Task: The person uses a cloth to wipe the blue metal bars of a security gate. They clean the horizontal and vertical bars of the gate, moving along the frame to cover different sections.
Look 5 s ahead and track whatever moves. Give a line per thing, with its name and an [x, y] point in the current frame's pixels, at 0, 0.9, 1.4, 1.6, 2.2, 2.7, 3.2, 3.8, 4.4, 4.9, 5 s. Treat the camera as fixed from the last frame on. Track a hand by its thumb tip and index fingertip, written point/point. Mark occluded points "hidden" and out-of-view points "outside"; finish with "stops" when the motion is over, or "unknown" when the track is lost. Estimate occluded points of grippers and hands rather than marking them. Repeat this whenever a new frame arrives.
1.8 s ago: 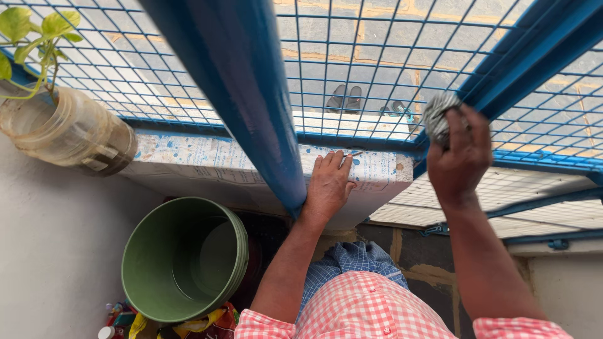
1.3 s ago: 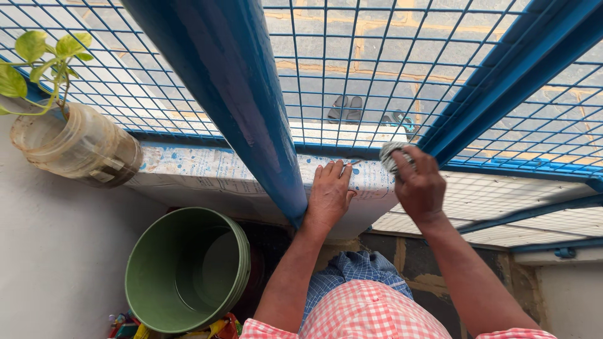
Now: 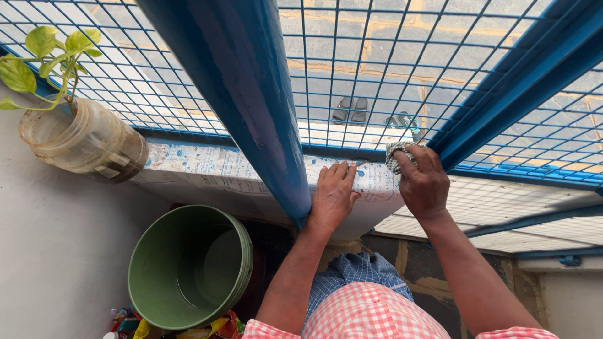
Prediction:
grey-green striped cloth: [399, 156] [412, 151] [415, 142] [408, 155] [405, 165] [396, 161] [398, 155] [409, 139] [426, 134] [431, 137] [428, 142]
right hand: [407, 164]/[396, 153] [417, 160]/[407, 147] [416, 151]/[411, 136] [413, 164]/[409, 150] [412, 172]/[403, 158] [402, 168]/[394, 152] [402, 165]/[395, 147] [410, 150]/[403, 131] [428, 147]/[424, 125] [428, 145]/[442, 125] [423, 151]/[437, 130]

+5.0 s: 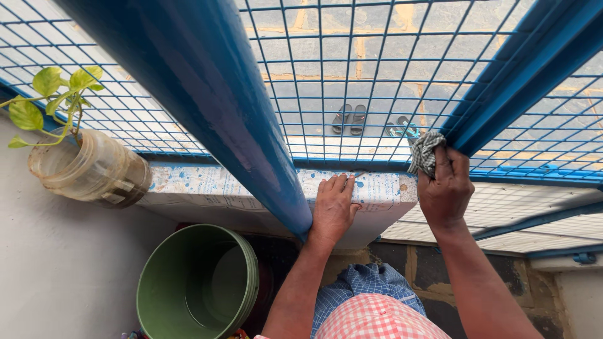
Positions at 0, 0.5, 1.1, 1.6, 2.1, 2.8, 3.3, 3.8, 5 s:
grey-green striped cloth: [426, 153] [416, 167] [432, 153] [436, 142] [418, 151] [398, 149] [439, 119] [471, 121] [429, 135]
left hand: [360, 208]/[351, 176] [360, 208]/[351, 176] [359, 207]/[350, 175] [359, 208]/[350, 176] [359, 207]/[351, 176] [359, 209]/[350, 177] [358, 209]/[349, 177] [359, 209]/[349, 177] [392, 191]/[380, 150]
right hand: [423, 161]/[435, 141] [410, 176]/[427, 161] [428, 162]/[452, 139] [432, 151]/[458, 125] [412, 162]/[429, 136] [386, 164]/[402, 135] [431, 132]/[459, 101] [466, 134]/[500, 105] [418, 149]/[432, 121]

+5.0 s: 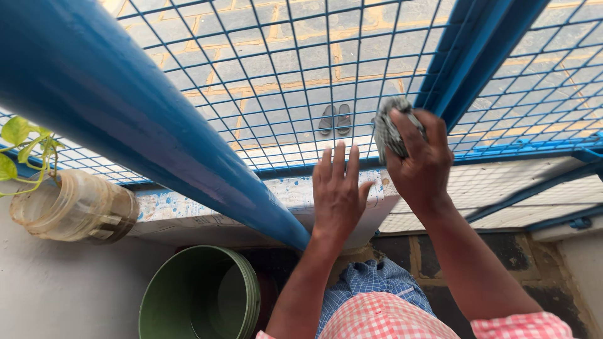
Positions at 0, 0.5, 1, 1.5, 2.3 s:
grey-green striped cloth: [395, 127] [391, 130] [398, 110] [405, 107] [425, 46]
left hand: [374, 184]/[355, 147] [367, 148]/[361, 113] stops
right hand: [388, 141]/[394, 114] [384, 142]/[388, 115] [400, 119]/[386, 108] [410, 117]/[395, 105] [417, 58]/[402, 49]

